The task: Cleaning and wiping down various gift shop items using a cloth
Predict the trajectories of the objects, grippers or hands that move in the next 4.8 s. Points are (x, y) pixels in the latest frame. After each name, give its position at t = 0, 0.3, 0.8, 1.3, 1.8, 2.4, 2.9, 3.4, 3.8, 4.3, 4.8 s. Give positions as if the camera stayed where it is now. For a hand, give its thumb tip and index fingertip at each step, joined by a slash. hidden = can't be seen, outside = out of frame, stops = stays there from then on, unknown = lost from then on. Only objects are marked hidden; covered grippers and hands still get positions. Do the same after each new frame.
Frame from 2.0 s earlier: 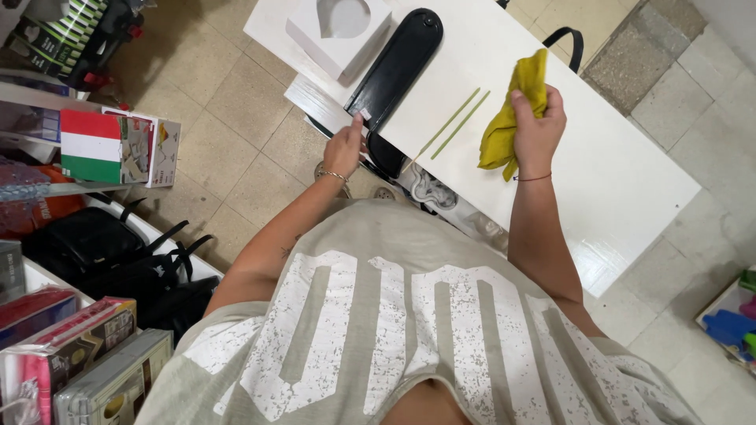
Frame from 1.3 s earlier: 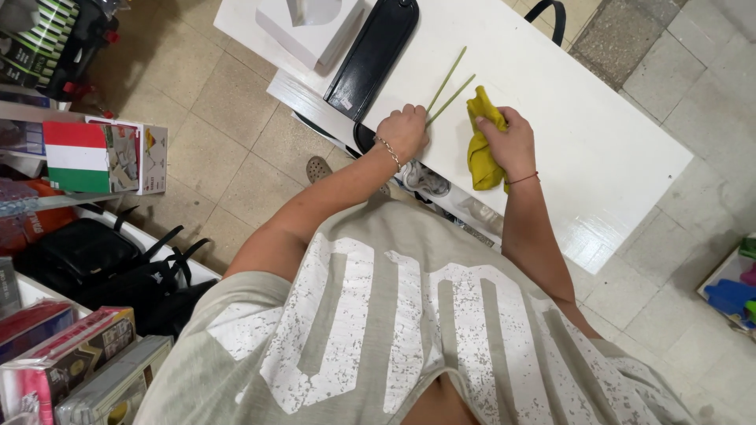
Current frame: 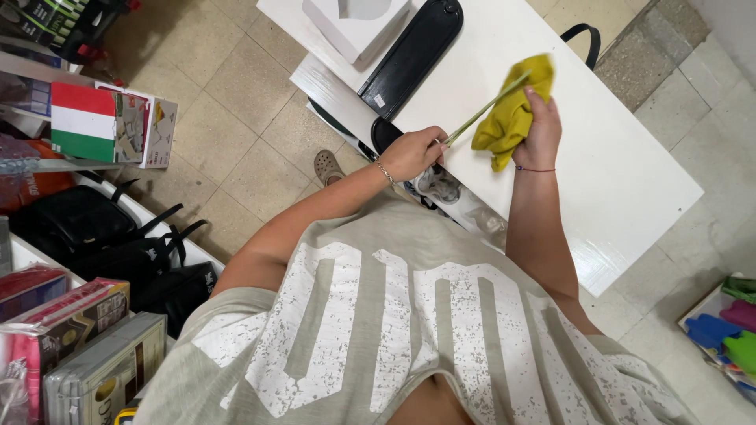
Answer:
yellow cloth: (512, 112) (480, 117) (487, 117) (471, 90) (422, 95) (442, 75) (465, 60) (421, 126) (432, 142) (433, 145) (425, 156)
pair of green incense sticks: (484, 111) (465, 109) (404, 50) (386, 35) (389, 36) (391, 42) (391, 44) (401, 50) (406, 52) (418, 55) (416, 52)
left hand: (442, 146)/(445, 143) (436, 146)/(439, 143) (377, 92)/(376, 90) (367, 86)/(373, 84) (368, 86)/(374, 87) (368, 88)/(373, 89) (367, 91)/(375, 90) (374, 91)/(379, 91) (384, 93)/(379, 79) (382, 94)/(385, 72) (390, 91)/(387, 73)
right hand: (526, 89)/(532, 85) (480, 110)/(485, 92) (497, 103)/(506, 85) (478, 72)/(484, 56) (402, 101)/(393, 77) (438, 83)/(422, 55) (457, 55)/(447, 35) (421, 131)/(406, 112) (431, 144)/(417, 125) (437, 147)/(418, 128) (429, 158)/(411, 138)

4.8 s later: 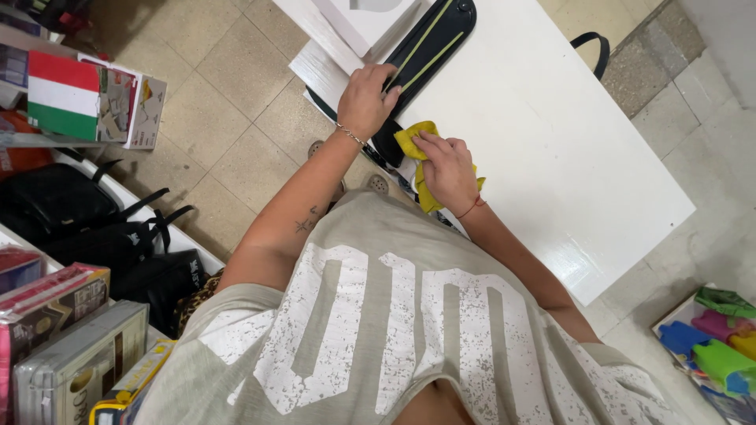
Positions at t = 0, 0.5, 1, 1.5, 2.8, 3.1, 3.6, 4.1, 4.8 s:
yellow cloth: (428, 158) (365, 187) (323, 210) (366, 208) (404, 155) (365, 179) (256, 199) (163, 296) (148, 257)
pair of green incense sticks: (425, 51) (404, 72) stops
black heart-shaped tray: (387, 143) (387, 143) (387, 143) (387, 143) (384, 134) (334, 151) (248, 195) (155, 209) (59, 261)
left hand: (396, 89)/(394, 70) (308, 131)/(311, 127) (276, 187)/(277, 182) (315, 190)/(316, 187) (366, 140)/(367, 145) (313, 161)/(321, 161) (245, 206)/(241, 188) (120, 248)/(127, 219) (43, 280)/(44, 234)
right hand: (432, 160)/(415, 139) (367, 183)/(349, 173) (319, 196)/(304, 185) (360, 191)/(367, 175) (397, 144)/(416, 119) (359, 171)/(361, 141) (259, 192)/(239, 181) (165, 325)/(142, 314) (168, 271)/(138, 277)

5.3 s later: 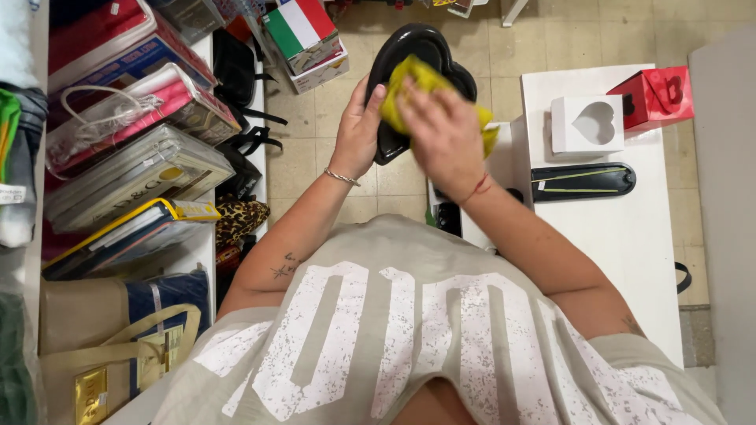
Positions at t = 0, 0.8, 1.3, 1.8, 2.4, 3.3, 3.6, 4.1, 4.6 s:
yellow cloth: (421, 92) (437, 115) (482, 98) (418, 120) (469, 139) (439, 86) (438, 87) (422, 116) (432, 87)
black heart-shaped tray: (418, 85) (409, 85) (423, 110) (430, 100) (421, 107) (406, 89) (407, 95) (412, 81) (413, 90)
left hand: (380, 90)/(385, 66) (368, 95)/(368, 72) (408, 123)/(405, 102) (401, 144)/(401, 139) (396, 122)/(393, 101) (390, 97)/(392, 80) (387, 100)/(388, 83) (379, 94)/(380, 76) (386, 102)/(392, 87)
right hand: (413, 117)/(398, 98) (432, 141)/(420, 113) (498, 113)/(486, 77) (406, 145)/(391, 126) (483, 112)/(465, 81) (446, 106)/(427, 76) (448, 107)/(430, 71) (422, 135)/(399, 107) (447, 107)/(425, 71)

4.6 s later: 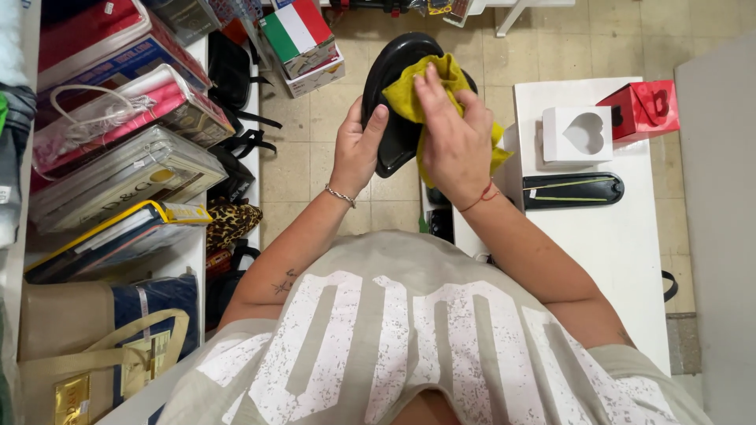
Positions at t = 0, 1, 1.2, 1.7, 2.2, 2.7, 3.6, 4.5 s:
yellow cloth: (428, 94) (422, 139) (436, 152) (424, 145) (421, 161) (447, 146) (448, 139) (426, 130)
black heart-shaped tray: (409, 97) (411, 96) (411, 95) (399, 75) (410, 80) (405, 88) (400, 93) (349, 107)
left hand: (381, 108)/(388, 94) (353, 97)/(375, 98) (355, 92)/(375, 96) (345, 85)/(355, 105) (358, 89)/(371, 99) (348, 92)/(365, 89) (372, 95)/(370, 79) (323, 95)/(324, 80)
right hand: (442, 114)/(421, 79) (402, 160)/(372, 137) (424, 168)/(390, 148) (414, 159)/(392, 139) (410, 166)/(386, 150) (440, 143)/(422, 131) (432, 148)/(421, 137) (411, 142)/(395, 137)

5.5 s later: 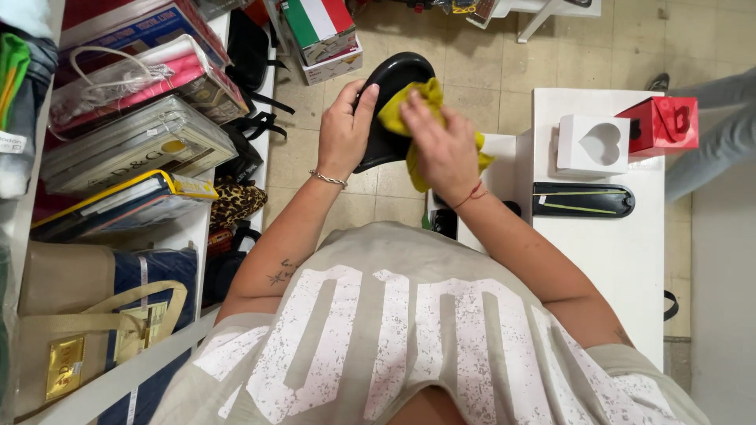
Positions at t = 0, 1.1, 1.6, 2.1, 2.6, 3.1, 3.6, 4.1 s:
yellow cloth: (423, 118) (468, 117) (470, 165) (436, 194) (428, 193) (422, 218) (439, 278) (508, 287)
black heart-shaped tray: (390, 109) (442, 119) (421, 78) (456, 113) (462, 95) (461, 113) (501, 214) (565, 255)
left hand: (372, 87)/(375, 79) (427, 95)/(427, 92) (373, 60)/(377, 56) (413, 69)/(431, 83) (403, 72)/(414, 86) (411, 91)/(416, 104) (491, 185)/(483, 189) (537, 251)/(516, 250)
right hand: (425, 131)/(404, 104) (470, 131)/(458, 101) (455, 159)/(438, 148) (462, 104)/(459, 89) (437, 137)/(433, 121) (421, 181)/(419, 163) (460, 245)/(452, 247) (544, 255)/(520, 264)

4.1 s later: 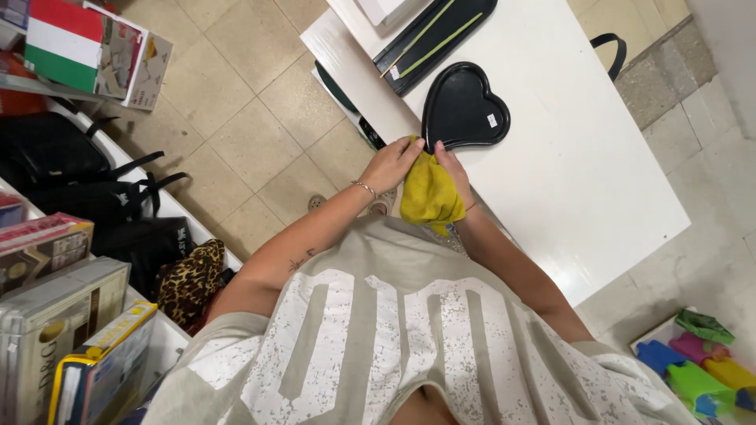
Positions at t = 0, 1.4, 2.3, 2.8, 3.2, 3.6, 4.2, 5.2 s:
yellow cloth: (430, 191) (384, 144) (404, 115) (359, 146) (396, 219) (544, 241) (577, 232) (547, 200)
small round black jar: (409, 79) (409, 79) (424, 82) (359, 108) (384, 167) (504, 188) (524, 179) (530, 160)
round black jar lid: (411, 76) (411, 76) (386, 95) (370, 109) (398, 171) (508, 183) (525, 174) (524, 149)
left hand: (427, 138)/(418, 141) (359, 120)/(361, 119) (338, 120)/(344, 124) (334, 118)/(334, 113) (372, 157)/(380, 146) (484, 193)/(505, 162) (511, 198)/(546, 144) (537, 170)/(512, 129)
right hand: (435, 137)/(429, 153) (386, 124)/(396, 121) (403, 78)/(438, 73) (354, 123)/(381, 103) (373, 194)/(411, 153) (488, 210)/(521, 162) (541, 208)/(583, 166) (538, 189)/(544, 158)

